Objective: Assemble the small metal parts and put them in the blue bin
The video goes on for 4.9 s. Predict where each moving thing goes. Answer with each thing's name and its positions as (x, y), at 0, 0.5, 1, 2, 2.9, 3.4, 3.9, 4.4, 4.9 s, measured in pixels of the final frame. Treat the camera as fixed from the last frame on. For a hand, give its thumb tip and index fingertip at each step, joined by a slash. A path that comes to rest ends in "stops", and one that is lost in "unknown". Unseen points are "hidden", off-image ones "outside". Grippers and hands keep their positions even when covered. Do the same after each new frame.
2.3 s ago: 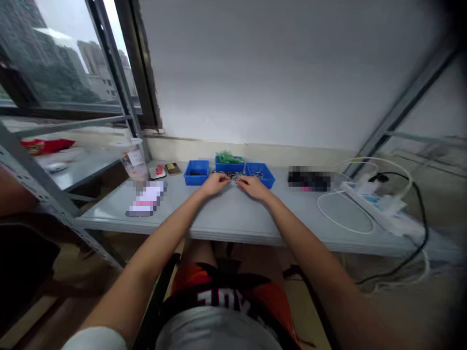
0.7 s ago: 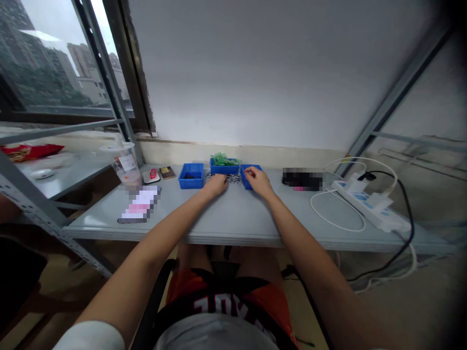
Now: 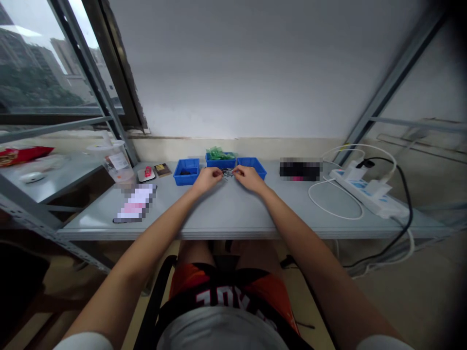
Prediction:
left hand: (222, 176)/(223, 177) (221, 176)/(221, 176) (222, 184)/(223, 184) (221, 178)/(222, 179) (224, 175)/(224, 175) (222, 175)/(223, 176) (224, 185)/(225, 185) stops
right hand: (235, 174)/(232, 175) (233, 179)/(231, 180) (231, 174)/(231, 177) (233, 176)/(232, 178) (227, 177)/(226, 177) (231, 174)/(231, 176) (230, 173)/(230, 175) (229, 174)/(228, 177) (224, 177)/(226, 180)

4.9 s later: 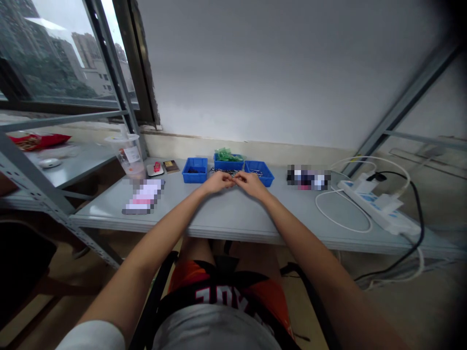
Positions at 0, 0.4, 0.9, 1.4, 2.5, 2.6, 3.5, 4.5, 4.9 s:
small metal part assembly: (233, 178) (234, 174) (234, 174) (235, 175) (235, 176) (235, 176) (258, 170) hidden hidden
left hand: (234, 184)/(235, 185) (233, 177)/(233, 180) (235, 176)/(234, 178) (231, 177)/(231, 180) (231, 175)/(232, 176) (230, 174)/(231, 176) (227, 186)/(227, 185) stops
right hand: (232, 178)/(233, 181) (236, 176)/(235, 177) (236, 180)/(235, 182) (240, 174)/(239, 175) (238, 183)/(235, 185) (239, 181)/(236, 183) (259, 168)/(256, 167) (232, 185)/(231, 181) (231, 184)/(230, 181)

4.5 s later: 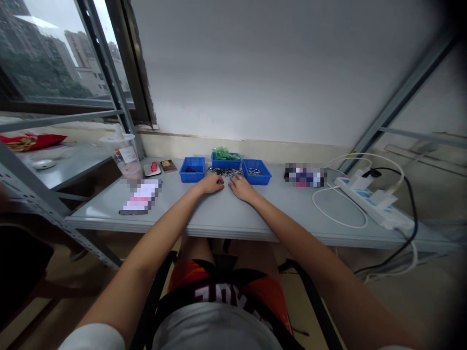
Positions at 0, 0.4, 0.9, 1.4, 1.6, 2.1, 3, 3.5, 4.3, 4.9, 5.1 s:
left hand: (223, 187)/(224, 186) (223, 187)/(223, 185) (223, 187)/(223, 185) (223, 187)/(223, 185) (223, 187)/(223, 185) (224, 186)/(225, 185) (225, 177)/(226, 180) (226, 174)/(226, 177) (227, 172)/(227, 173) (229, 176)/(227, 177) (228, 177)/(227, 177)
right hand: (229, 184)/(229, 180) (228, 184)/(227, 180) (229, 186)/(229, 185) (234, 184)/(232, 185) (236, 184)/(232, 184) (234, 184)/(227, 183) (236, 181)/(229, 179) (234, 178)/(230, 178) stops

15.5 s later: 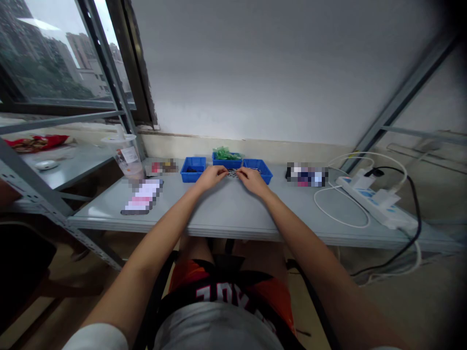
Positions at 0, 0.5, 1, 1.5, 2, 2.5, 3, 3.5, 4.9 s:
small metal part assembly: (233, 173) (257, 169) hidden hidden hidden hidden hidden hidden hidden
right hand: (237, 173)/(235, 176) (257, 166)/(256, 165) (247, 169)/(243, 167) (242, 171)/(238, 172) (237, 176)/(233, 173) (236, 175)/(235, 180) (237, 175)/(234, 180) (234, 176)/(232, 181) (237, 176)/(236, 180)

